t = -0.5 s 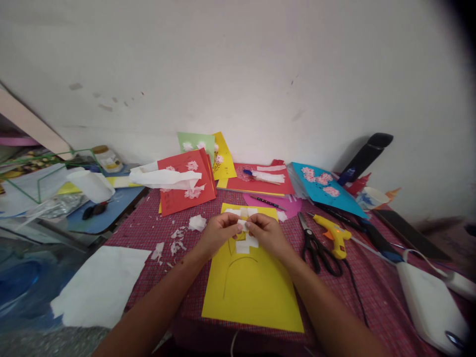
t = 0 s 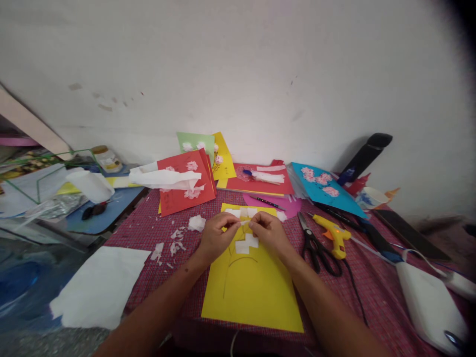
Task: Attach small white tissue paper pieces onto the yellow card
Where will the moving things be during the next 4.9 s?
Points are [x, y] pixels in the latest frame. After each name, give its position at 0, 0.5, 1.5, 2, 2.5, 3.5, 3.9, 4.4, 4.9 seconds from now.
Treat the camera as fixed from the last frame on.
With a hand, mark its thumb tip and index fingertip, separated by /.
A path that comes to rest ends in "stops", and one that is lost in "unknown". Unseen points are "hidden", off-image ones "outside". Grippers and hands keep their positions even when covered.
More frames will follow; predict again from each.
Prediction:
small white tissue piece: [245, 222] [244, 224] [245, 225] [244, 225] [242, 226] [192, 224] hidden hidden hidden
small white tissue square: [242, 247] [242, 247] [242, 247] [242, 247] [242, 247] [241, 248] [242, 228] stops
left hand: [238, 224]/[241, 225] [239, 228]/[248, 224] [241, 227]/[245, 225] [239, 225]/[243, 225] [240, 227]/[243, 228] [231, 218]/[234, 216] [243, 225]/[245, 228] [242, 223]/[240, 233] [241, 222]/[239, 228]
right hand: [250, 224]/[254, 228] [247, 227]/[245, 227] [246, 227]/[242, 228] [246, 228]/[243, 228] [245, 226]/[245, 233] [247, 245]/[244, 244] [247, 228]/[250, 232] [250, 221]/[249, 229] [248, 224]/[249, 232]

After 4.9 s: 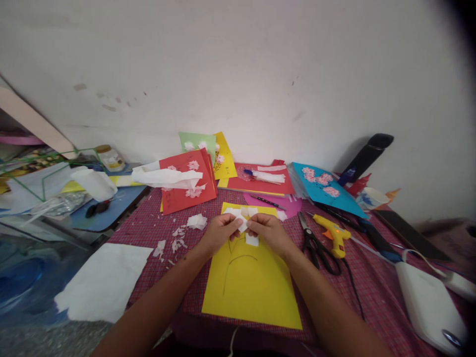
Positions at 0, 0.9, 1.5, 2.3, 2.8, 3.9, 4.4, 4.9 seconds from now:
left hand: [242, 221]/[240, 227] [242, 225]/[242, 222] [244, 227]/[244, 224] [242, 224]/[240, 222] [242, 225]/[241, 222] stops

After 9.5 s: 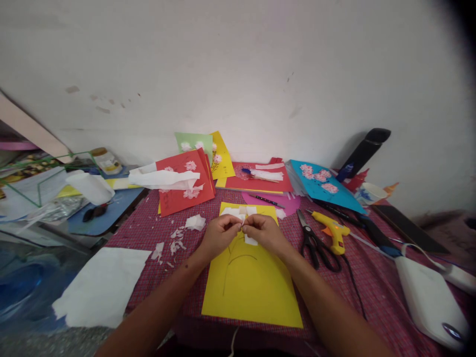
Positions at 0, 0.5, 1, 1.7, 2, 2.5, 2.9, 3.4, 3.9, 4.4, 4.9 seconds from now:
left hand: [240, 226]/[242, 226] [240, 226]/[242, 226] [240, 225]/[242, 226] [242, 227]/[244, 225] [242, 228]/[245, 225] [242, 228]/[244, 223] [242, 226]/[244, 225] [240, 225]/[242, 226] [235, 219]/[237, 221] [239, 223]/[242, 222] [226, 214]/[225, 214]

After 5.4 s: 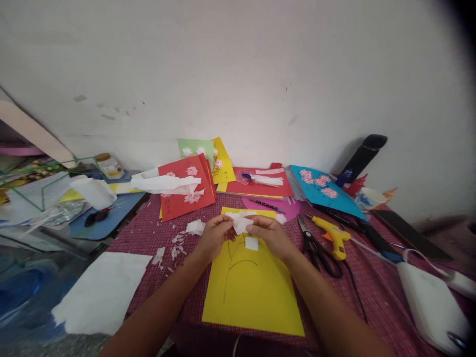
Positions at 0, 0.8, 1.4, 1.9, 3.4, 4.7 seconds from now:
small white tissue square: [242, 225] [241, 228] [200, 223] hidden hidden hidden
small white tissue square: [251, 243] [251, 243] [251, 243] [251, 243] [246, 228] [248, 225]
left hand: [234, 223]/[233, 224] [236, 223]/[238, 221] [201, 222]/[203, 214] [220, 226]/[226, 224] [245, 228]/[246, 222] [248, 230]/[245, 229]
right hand: [248, 227]/[246, 226] [245, 231]/[250, 237] [254, 229]/[253, 232] [258, 239]/[254, 237] [256, 227]/[255, 233] [251, 227]/[256, 232]

